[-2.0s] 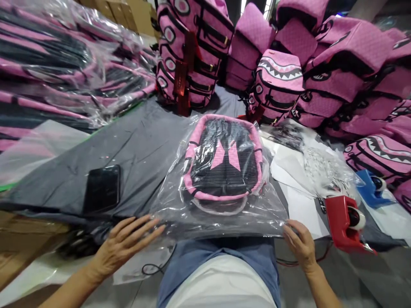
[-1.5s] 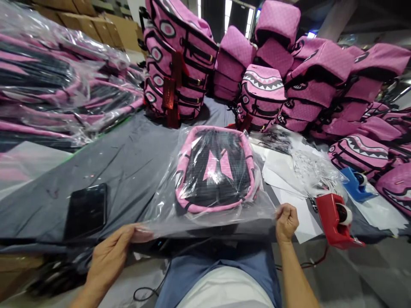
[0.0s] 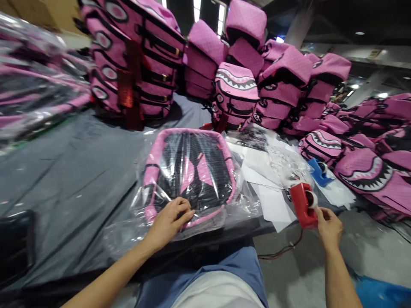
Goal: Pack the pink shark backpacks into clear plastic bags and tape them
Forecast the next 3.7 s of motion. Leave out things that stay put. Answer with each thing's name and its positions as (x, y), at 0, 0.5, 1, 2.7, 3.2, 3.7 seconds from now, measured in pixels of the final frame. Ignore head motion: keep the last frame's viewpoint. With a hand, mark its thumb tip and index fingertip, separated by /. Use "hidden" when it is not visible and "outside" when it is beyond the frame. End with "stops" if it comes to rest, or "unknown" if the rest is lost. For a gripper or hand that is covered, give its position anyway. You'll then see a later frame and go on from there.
right hand: (312, 203)/(313, 208) (318, 210)/(317, 218) (298, 215)/(299, 229) (273, 205)/(274, 202) unknown

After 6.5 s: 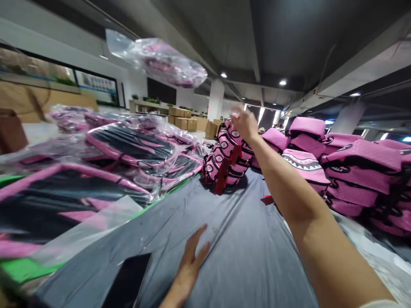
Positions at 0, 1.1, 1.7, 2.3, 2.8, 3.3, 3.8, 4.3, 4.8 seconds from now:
pink shark backpack: (231, 131) (260, 149) (294, 281) (276, 281) (267, 280) stops
left hand: (206, 240)/(205, 226) (238, 241)/(240, 240) outside unknown
right hand: (233, 114)/(233, 108) (269, 152)/(274, 151) outside outside outside outside outside outside outside

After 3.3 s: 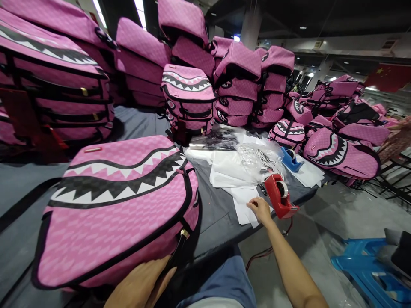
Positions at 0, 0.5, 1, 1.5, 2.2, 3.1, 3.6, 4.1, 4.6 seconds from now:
pink shark backpack: (119, 210) (116, 210) (116, 210) (116, 210) (116, 210) (114, 210) (122, 210) (126, 212) (100, 204)
white tissue paper sheet: (247, 205) (249, 204) (220, 218) (149, 299) outside (142, 280) (132, 288) (149, 286) (99, 295)
left hand: (166, 278)/(176, 255) (215, 288)/(221, 273) (224, 229)/(224, 233) outside/(144, 307) outside/(107, 303) (129, 297)/(144, 281) (127, 299)/(128, 291) (134, 305)/(135, 301) (95, 296)/(105, 281)
right hand: (248, 204)/(250, 207) (250, 189)/(252, 193) (233, 212)/(231, 217) (175, 281)/(189, 267) (149, 276)/(145, 279) (179, 224)/(194, 221) (173, 259)/(175, 251) (178, 268)/(188, 251) (164, 244)/(168, 230)

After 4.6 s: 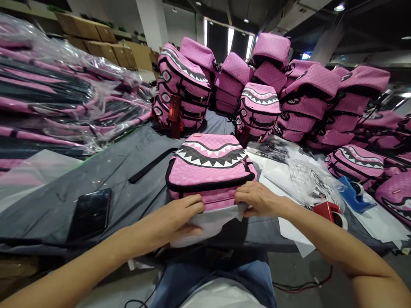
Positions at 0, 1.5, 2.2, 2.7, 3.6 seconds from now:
pink shark backpack: (211, 171) (209, 178) (207, 179) (208, 178) (208, 184)
white tissue paper sheet: (212, 222) (214, 233) (218, 239) (215, 240) (207, 247)
left hand: (203, 223)/(207, 218) (196, 242)/(198, 236) (206, 241)/(208, 246) (200, 247)/(192, 254) (191, 261)/(202, 259)
right hand: (235, 214)/(239, 206) (231, 222)/(225, 218) (227, 227)/(228, 228) (229, 228)/(227, 231) (242, 236)/(239, 238)

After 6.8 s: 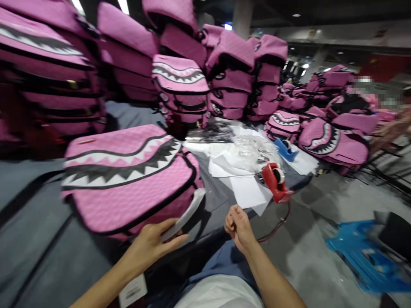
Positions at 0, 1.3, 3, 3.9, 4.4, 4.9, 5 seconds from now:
pink shark backpack: (132, 181) (135, 180) (53, 177) (83, 219) stops
white tissue paper sheet: (186, 216) (189, 212) outside outside stops
white tissue paper sheet: (249, 192) (249, 192) (249, 192) (245, 192) (215, 239) (206, 257) (208, 252)
left hand: (190, 237)/(186, 227) (179, 225)/(183, 209) unknown
right hand: (233, 206)/(234, 214) (183, 231)/(182, 231) outside (243, 190)/(247, 194) (220, 254)/(221, 237) (201, 254)/(205, 255) (193, 257)/(197, 254)

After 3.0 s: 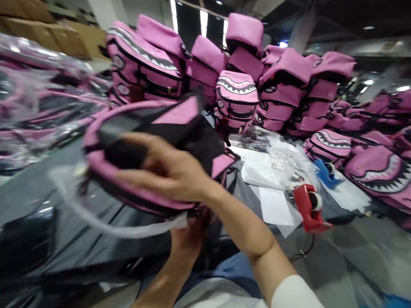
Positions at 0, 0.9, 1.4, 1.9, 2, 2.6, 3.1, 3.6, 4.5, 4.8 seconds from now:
pink shark backpack: (157, 154) (158, 187) stops
white tissue paper sheet: (109, 228) (140, 257) stops
white tissue paper sheet: (276, 208) (275, 208) (239, 245) (229, 259) (231, 255) (227, 249) (221, 252) (185, 240) (211, 252) (186, 256)
right hand: (116, 184)/(120, 150) (274, 206)/(277, 211) (241, 262)/(244, 245) (227, 253)/(229, 256) (218, 253)/(221, 252) (230, 228)/(232, 233) (211, 231)/(217, 232) (185, 232)/(189, 227) (191, 218)/(192, 221) (174, 234)/(176, 237)

